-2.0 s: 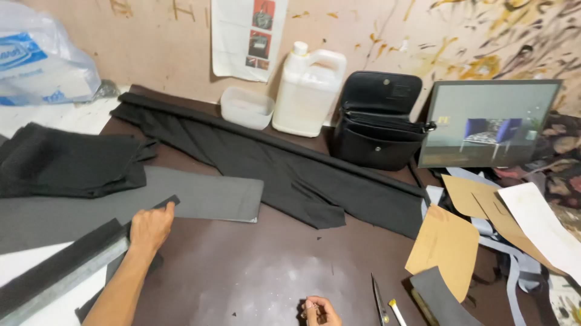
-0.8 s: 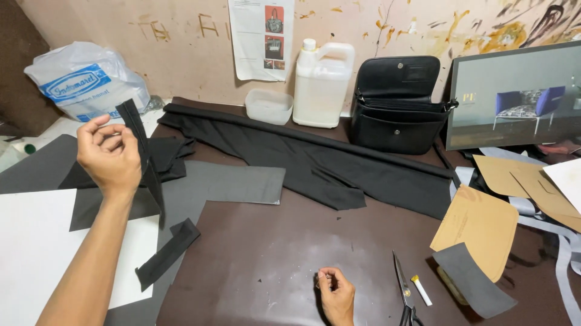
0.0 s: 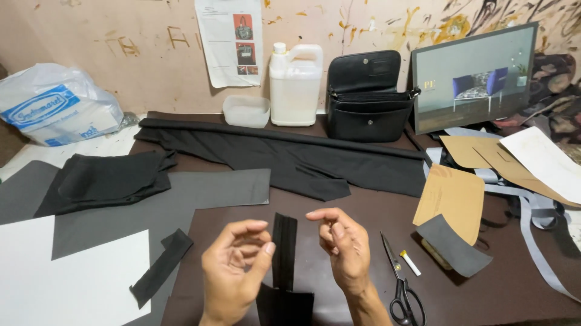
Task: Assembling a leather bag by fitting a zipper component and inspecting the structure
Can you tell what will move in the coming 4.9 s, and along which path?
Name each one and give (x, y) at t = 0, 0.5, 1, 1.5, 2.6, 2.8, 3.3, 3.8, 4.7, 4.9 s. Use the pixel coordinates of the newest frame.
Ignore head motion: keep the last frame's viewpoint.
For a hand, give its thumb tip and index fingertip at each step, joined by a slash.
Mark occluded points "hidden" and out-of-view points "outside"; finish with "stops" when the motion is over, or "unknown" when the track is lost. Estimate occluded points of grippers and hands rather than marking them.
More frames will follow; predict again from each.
black zipper panel: (285, 294) (299, 294) (301, 294) (299, 290) (289, 285) (290, 285) (292, 286) stops
metal zipper slider: hidden (337, 241) (336, 244) (332, 242) (315, 226) (313, 227) (315, 229) (316, 230) (307, 221) (308, 223)
left hand: (271, 245)/(265, 225) (296, 247)/(300, 228) (303, 240)/(305, 235) (304, 242)/(295, 222) (293, 228)/(282, 215) (293, 228)/(283, 216) (297, 230)/(288, 218) (299, 231)/(290, 219) (306, 227)/(296, 212) (308, 228)/(297, 211)
right hand: (332, 227)/(308, 220) (305, 230)/(306, 229) (310, 235)/(306, 241) (312, 229)/(310, 236) (310, 233)/(314, 222) (318, 228)/(315, 226) (319, 231)/(318, 227) (317, 235)/(317, 229) (313, 220)/(308, 206) (313, 221)/(306, 206)

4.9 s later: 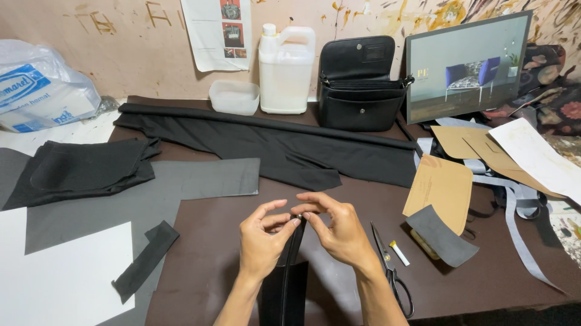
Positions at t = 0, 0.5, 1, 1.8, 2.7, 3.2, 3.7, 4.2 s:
left hand: (298, 221)/(287, 203) (296, 220)/(295, 210) (295, 222)/(295, 212) (296, 224)/(301, 216) stops
right hand: (304, 214)/(297, 198) (308, 208)/(315, 191) (300, 225)/(304, 204) (299, 229)/(303, 200) (307, 225)/(310, 213) (305, 224)/(310, 211) (304, 224)/(305, 208) (303, 223)/(299, 213)

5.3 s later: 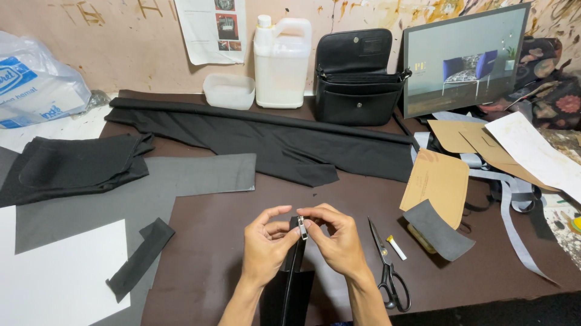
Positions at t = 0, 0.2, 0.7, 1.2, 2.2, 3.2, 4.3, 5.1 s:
left hand: (301, 228)/(293, 209) (300, 229)/(291, 209) (299, 229)/(290, 210) (298, 227)/(289, 208) (299, 228)/(288, 208) (293, 216)/(292, 205) (298, 212)/(305, 215) (294, 234)/(304, 225)
right hand: (305, 222)/(296, 214) (304, 223)/(295, 214) (303, 223)/(297, 211) (303, 222)/(296, 218) (299, 225)/(309, 195) (306, 219)/(303, 217) (302, 220)/(305, 196) (303, 222)/(311, 203)

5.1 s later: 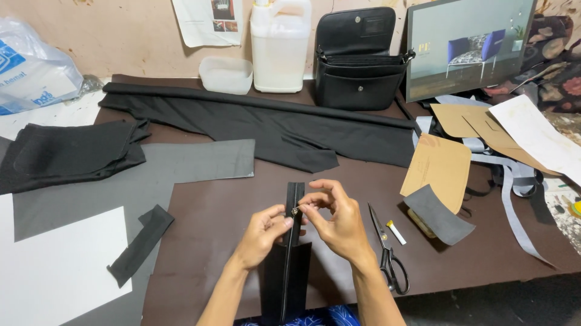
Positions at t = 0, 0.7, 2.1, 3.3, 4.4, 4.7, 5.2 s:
black zipper panel: (287, 263) (274, 247) (244, 245) (169, 184) stops
metal zipper slider: (295, 211) (253, 188) (135, 252) hidden hidden hidden hidden
left hand: (292, 219)/(302, 211) (255, 200)/(256, 182) (142, 250)/(129, 251) (254, 218)/(250, 204) (254, 224)/(251, 209) (254, 211)/(249, 209) (262, 172)/(259, 174)
right hand: (302, 208)/(310, 188) (285, 281)/(278, 263) (297, 226)/(301, 201) (305, 213)/(301, 212) (302, 227)/(299, 226) (300, 224)/(297, 224) (297, 211)/(294, 214)

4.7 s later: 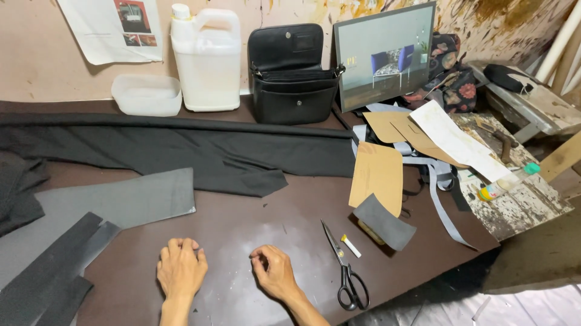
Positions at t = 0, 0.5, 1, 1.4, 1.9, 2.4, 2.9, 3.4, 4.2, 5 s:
left hand: (201, 252)/(195, 250) (206, 205)/(202, 208) (202, 205)/(200, 209) stops
right hand: (256, 260)/(253, 260) (250, 246)/(247, 249) (257, 139)/(262, 126) (279, 106)/(279, 86) (279, 117)/(279, 102) (288, 119)/(279, 101) (282, 96)/(284, 79) (284, 99)/(286, 81) (285, 91)/(286, 87) (283, 95)/(286, 91)

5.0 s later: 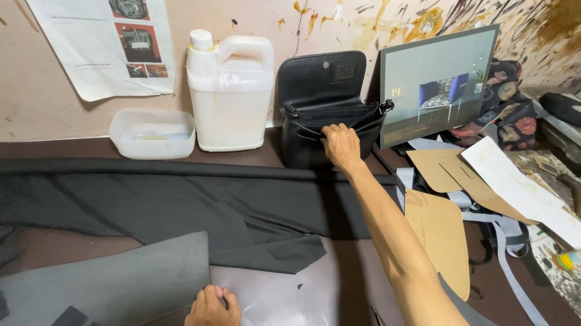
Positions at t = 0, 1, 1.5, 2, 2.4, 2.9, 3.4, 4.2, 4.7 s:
black leather bag: (330, 124) (332, 124) (334, 123) (358, 112) outside outside outside outside outside
left hand: (220, 290)/(220, 301) (221, 291)/(221, 300) (223, 291)/(221, 299) (226, 291)/(223, 300) (197, 313)/(207, 297) outside outside outside outside
right hand: (322, 139)/(325, 134) (324, 145)/(324, 140) (326, 140)/(329, 135) (382, 78)/(395, 77) (382, 237)/(386, 206) outside outside outside outside

